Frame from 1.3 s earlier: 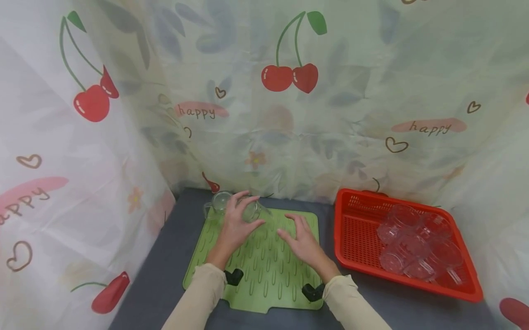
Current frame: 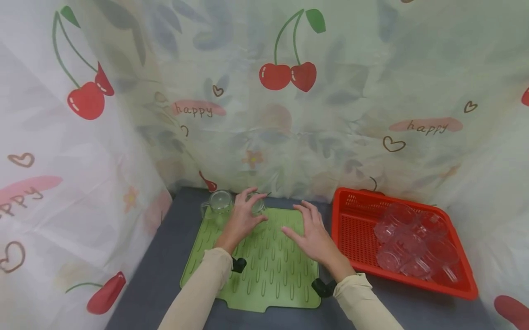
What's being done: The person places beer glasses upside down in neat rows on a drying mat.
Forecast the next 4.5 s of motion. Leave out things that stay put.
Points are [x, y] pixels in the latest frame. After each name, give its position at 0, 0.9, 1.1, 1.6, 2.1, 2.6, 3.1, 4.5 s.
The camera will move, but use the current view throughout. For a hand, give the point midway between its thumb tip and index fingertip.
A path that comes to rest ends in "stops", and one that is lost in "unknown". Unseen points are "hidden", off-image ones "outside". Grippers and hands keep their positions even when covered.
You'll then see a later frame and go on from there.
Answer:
left hand: [267, 205] [269, 206] [268, 206] [272, 205] [271, 203] [271, 203] [267, 206] [248, 224]
right hand: [287, 214] [300, 212] [303, 212] [310, 209] [317, 209] [320, 210] [330, 209] [356, 213]

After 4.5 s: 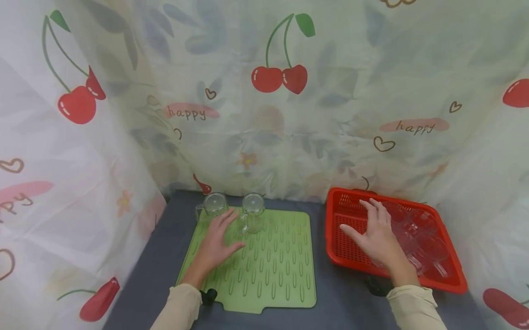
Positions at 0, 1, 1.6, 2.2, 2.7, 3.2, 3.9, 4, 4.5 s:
left hand: [243, 226] [227, 240] [221, 243] [219, 246] unknown
right hand: [349, 212] [367, 214] [379, 215] [388, 219] [387, 224] [382, 227] [382, 233] stops

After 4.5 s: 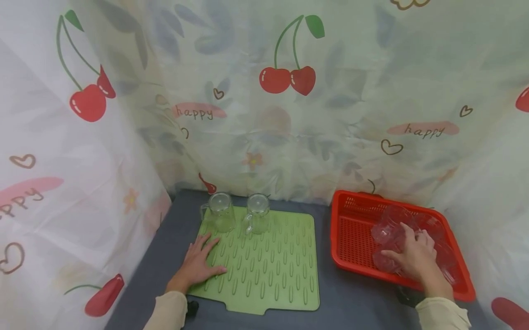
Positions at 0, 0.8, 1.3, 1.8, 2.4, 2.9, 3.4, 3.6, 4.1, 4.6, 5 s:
clear beer glass with handle: [395, 254] [403, 249] [402, 246] [397, 243] [389, 238] [381, 236] [372, 230] [368, 230] [356, 231] [347, 231] [337, 232]
right hand: [388, 236] [398, 235] [398, 231] [398, 227] [396, 223] [392, 224] [383, 219] [380, 219] [369, 222] [360, 221] [352, 222]

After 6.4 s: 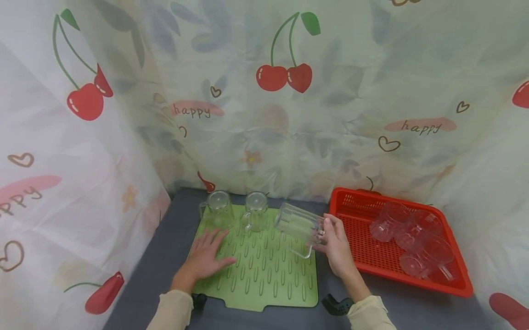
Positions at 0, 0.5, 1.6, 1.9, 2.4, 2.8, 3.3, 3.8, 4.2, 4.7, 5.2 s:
clear beer glass with handle: [301, 225] [293, 228] [285, 230] [284, 232] [284, 233] [281, 230] [280, 221] [284, 218] [288, 214] [292, 212] [295, 211]
left hand: [233, 240] [246, 234] [276, 218] [279, 218] [281, 218] [284, 223] [281, 211] [288, 208] [297, 206] [302, 206] [308, 206]
right hand: [322, 214] [313, 214] [303, 216] [302, 218] [299, 220] [298, 223] [307, 222] [321, 217] [327, 217] [336, 215] [345, 213]

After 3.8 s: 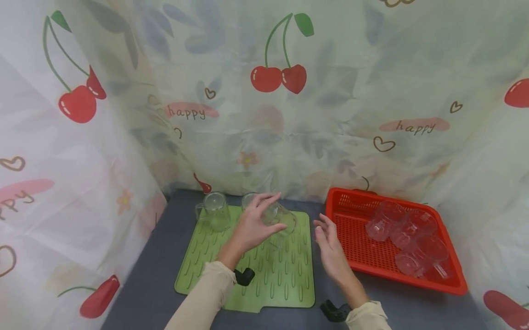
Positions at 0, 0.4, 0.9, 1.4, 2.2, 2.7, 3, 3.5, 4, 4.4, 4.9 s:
clear beer glass with handle: [279, 219] [284, 215] [288, 212] [291, 212] stops
left hand: [284, 208] [292, 207] [298, 206] [304, 206] [306, 208] [303, 208] [305, 207] [304, 206] [303, 207] [302, 208] [297, 218]
right hand: [316, 218] [323, 217] [332, 215] [341, 214] [355, 214] [359, 211] [357, 209] [358, 208] [362, 209] [365, 207] [366, 205]

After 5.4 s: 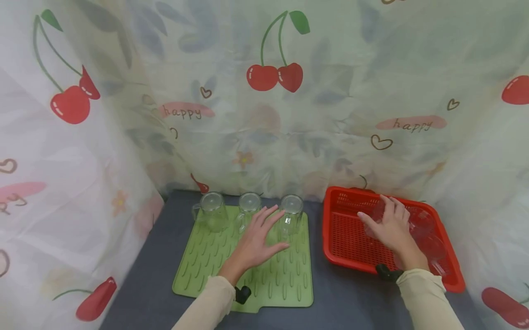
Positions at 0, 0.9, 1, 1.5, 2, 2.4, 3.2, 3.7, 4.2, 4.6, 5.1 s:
clear beer glass with handle: [382, 220] [382, 220] [382, 220] [382, 220] [382, 220] [382, 220] [376, 224] [371, 224] [365, 224] [361, 226] [359, 224]
left hand: [285, 225] [249, 236] [245, 237] [222, 237] [208, 236] [208, 241] stops
right hand: [366, 202] [369, 203] [369, 203] [372, 209] [372, 209] [372, 210] [369, 211] [363, 213] stops

